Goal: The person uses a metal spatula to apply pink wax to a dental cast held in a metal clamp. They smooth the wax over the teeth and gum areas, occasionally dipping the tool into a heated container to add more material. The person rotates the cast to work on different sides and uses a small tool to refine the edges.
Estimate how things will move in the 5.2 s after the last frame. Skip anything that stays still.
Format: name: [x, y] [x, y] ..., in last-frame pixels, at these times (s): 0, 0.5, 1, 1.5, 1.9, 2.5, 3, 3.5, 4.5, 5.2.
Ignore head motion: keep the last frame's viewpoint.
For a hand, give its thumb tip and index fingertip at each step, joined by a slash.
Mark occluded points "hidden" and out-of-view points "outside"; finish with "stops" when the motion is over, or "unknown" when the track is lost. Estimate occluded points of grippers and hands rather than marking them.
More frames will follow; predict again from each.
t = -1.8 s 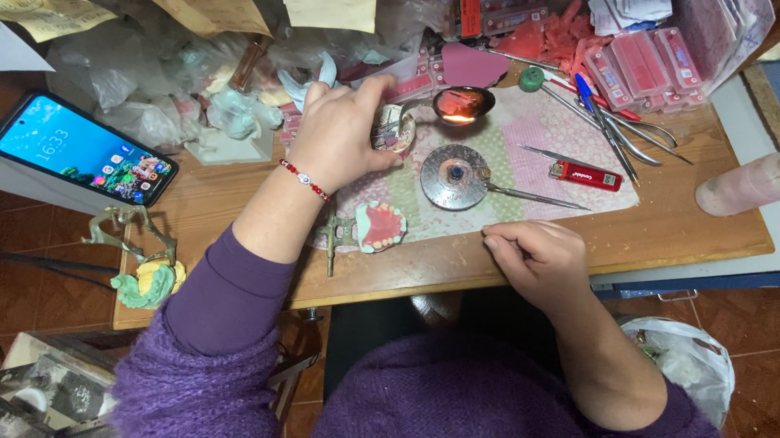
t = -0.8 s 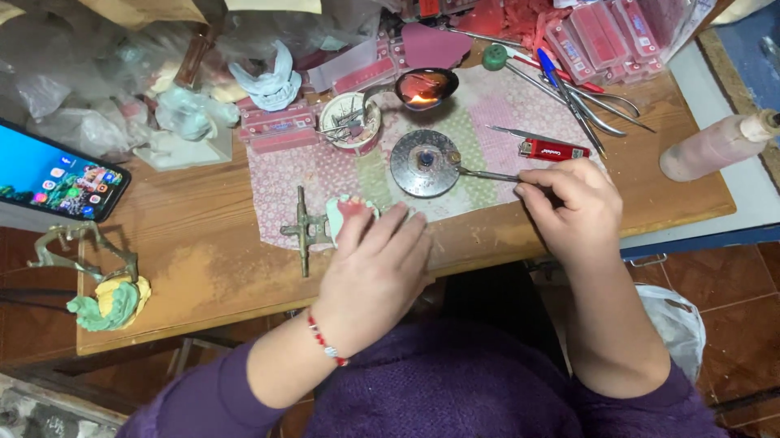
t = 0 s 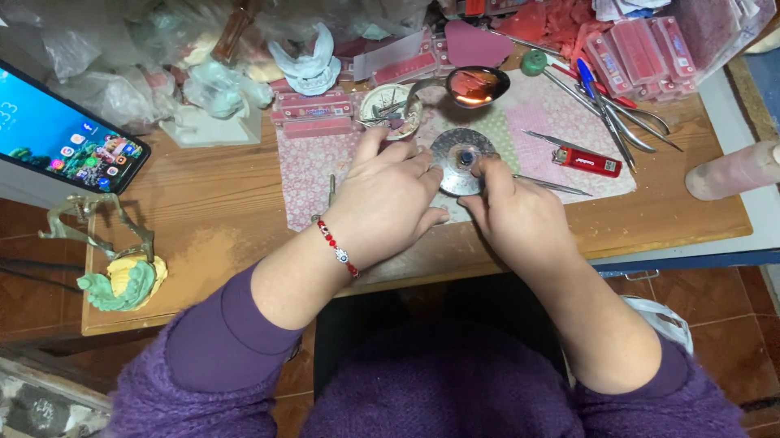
left hand: [445, 216]/[436, 170] [445, 216]/[432, 170] [444, 217]/[433, 171] [444, 218]/[434, 172] [444, 219]/[432, 172] [441, 214]/[435, 170] [394, 134]/[401, 152] [385, 133]/[391, 151] [339, 160]/[342, 170] [387, 264]/[361, 205]
right hand: [467, 197]/[481, 170] [473, 196]/[479, 177] [474, 203]/[477, 177] [472, 198]/[473, 186] [477, 200]/[482, 179] [485, 193]/[496, 191] [515, 74]/[530, 74] [512, 57]/[507, 45] [567, 169]/[590, 178] [661, 153]/[666, 145]

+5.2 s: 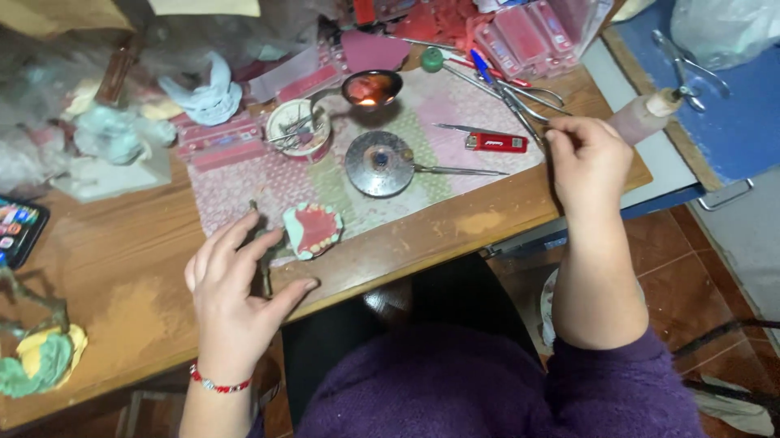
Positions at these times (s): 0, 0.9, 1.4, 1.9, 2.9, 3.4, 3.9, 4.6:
long metal wax spatula: [490, 91] [490, 91] [462, 88] [527, 91] [379, 181] [357, 171] [346, 171] [321, 190]
ballpoint pen with blue cap: [505, 95] [468, 96] [458, 113] stops
left hand: [321, 287]/[282, 234] [313, 291]/[282, 242] [310, 296]/[279, 248] [309, 294]/[278, 246] [319, 258]/[304, 242] [323, 256]/[299, 242] [320, 255]/[301, 241] [314, 257]/[296, 241]
right hand: [554, 134]/[557, 127] [507, 104]/[502, 97] [487, 106]/[495, 84] [550, 109]/[542, 90] [349, 214]/[355, 200] [336, 215]/[337, 202] [333, 217]/[331, 208] [326, 228]/[317, 218]

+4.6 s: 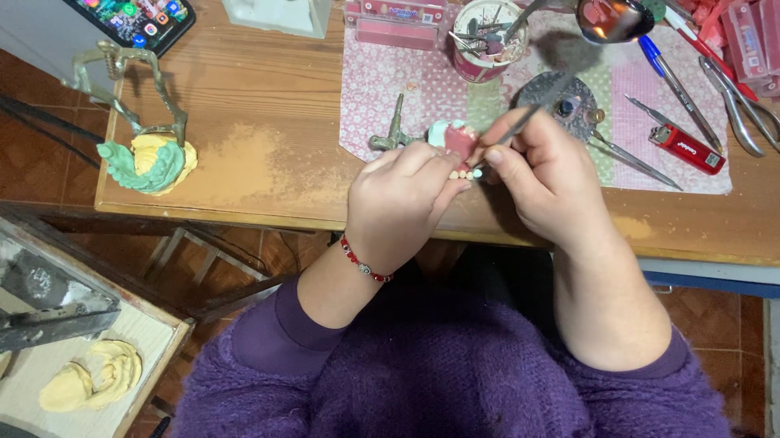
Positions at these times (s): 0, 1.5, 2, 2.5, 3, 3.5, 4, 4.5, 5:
long metal wax spatula: [536, 106] [700, 93] [686, 105] [694, 122] stops
left hand: [470, 177]/[459, 153] [366, 129]/[366, 129] [384, 79]/[375, 74] [382, 82]/[371, 64] [382, 81]/[382, 81] [410, 180]/[405, 136] [454, 189]/[459, 158] [458, 175]/[455, 170] [462, 173]/[460, 165]
right hand: [491, 152]/[486, 138] [712, 141]/[702, 129] [713, 141]/[708, 125] [719, 141]/[714, 129] [726, 144]/[721, 132] [725, 151]/[724, 137] [597, 167]/[590, 162] [472, 183]/[486, 139] [464, 182]/[475, 128]

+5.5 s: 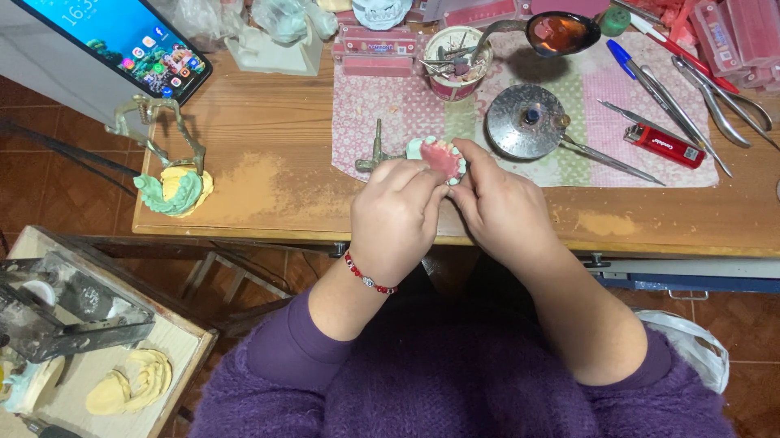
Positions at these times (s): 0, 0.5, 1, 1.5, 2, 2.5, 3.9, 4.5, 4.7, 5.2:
long metal wax spatula: [686, 118] [686, 118] [686, 118] [686, 118] [686, 118] [694, 103] [687, 115] stops
pointed metal wax carver: [612, 163] [612, 163] [612, 163] [612, 163] [612, 163] [612, 163] [595, 176] [510, 215] [501, 219] [495, 218]
ballpoint pen with blue cap: [651, 91] [651, 91] [651, 91] [651, 91] [651, 91] [650, 105] [634, 109] stops
left hand: [447, 183]/[443, 178] [449, 178]/[437, 178] [345, 103]/[339, 102] [356, 112]/[351, 107] [357, 115]/[349, 97] [407, 144]/[404, 137] [437, 194]/[433, 167] [433, 191]/[429, 164] stops
right hand: [453, 192]/[460, 142] [452, 192]/[459, 140] [464, 189]/[475, 132] [473, 184]/[484, 135] [636, 147]/[638, 130] [746, 123]/[738, 116] [557, 164]/[576, 143] [477, 192]/[504, 202] [468, 191]/[492, 206] [459, 192]/[481, 207]

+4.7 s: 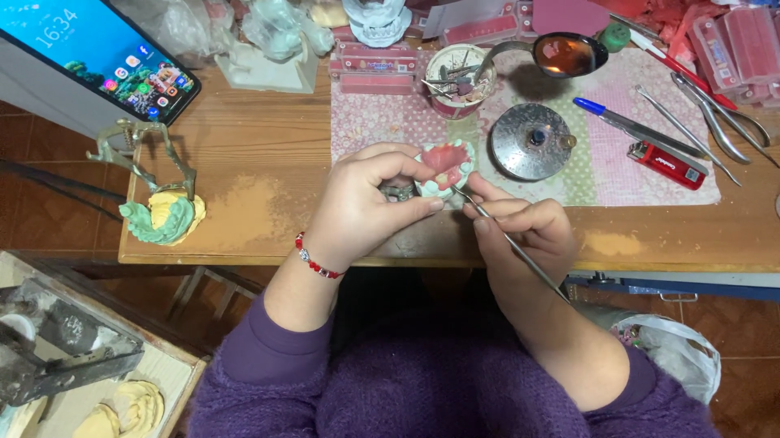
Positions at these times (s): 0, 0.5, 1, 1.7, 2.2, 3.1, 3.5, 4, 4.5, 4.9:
pointed metal wax carver: [512, 243] [505, 242] [499, 240] [505, 238] [499, 235] [497, 237] [499, 237] [502, 231] [498, 237] [504, 239]
right hand: [476, 213]/[501, 229] [467, 214]/[489, 229] [461, 212]/[484, 227] [465, 209]/[490, 225] [463, 210]/[487, 224] [459, 211]/[479, 226] [460, 211]/[480, 226] [463, 208]/[485, 222] [461, 214]/[483, 226] [465, 222]/[488, 230]

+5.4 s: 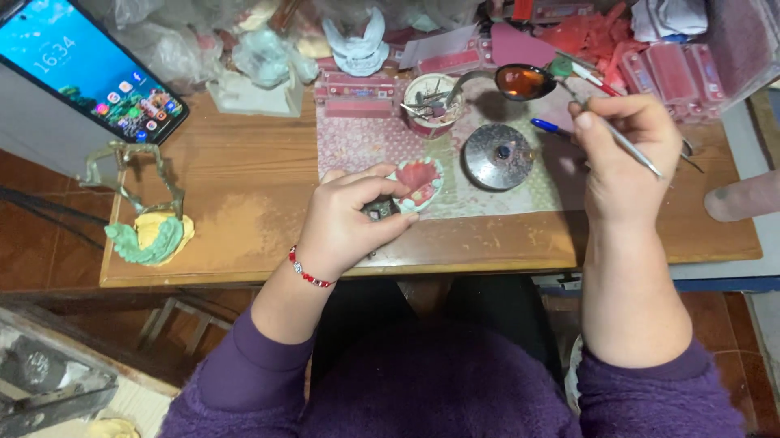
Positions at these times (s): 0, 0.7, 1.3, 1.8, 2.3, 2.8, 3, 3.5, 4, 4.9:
dental cast with pink wax on a metal clamp: [413, 185] [415, 188] [413, 195] [414, 194] [411, 190] [417, 188] [414, 189] [414, 185] [412, 185] [377, 153]
pointed metal wax carver: [611, 128] [606, 131] [466, 202] [450, 214] [448, 199] [571, 141] [621, 82] [597, 73] [595, 68] [387, 259]
left hand: [407, 222]/[404, 195] [411, 223]/[407, 196] [413, 228]/[410, 202] [415, 220]/[411, 206] [413, 216]/[412, 201] [415, 222]/[410, 198] [413, 223]/[408, 199] [412, 221]/[405, 195] [411, 222]/[404, 197] [386, 189]/[367, 165]
right hand: [582, 122]/[599, 109] [581, 128]/[593, 114] [440, 207]/[449, 197] [429, 198]/[428, 206] [433, 185]/[429, 201] [547, 129]/[568, 127] [602, 62]/[629, 45] [562, 73]/[598, 56] [573, 50]/[594, 53] [356, 318]/[371, 234]

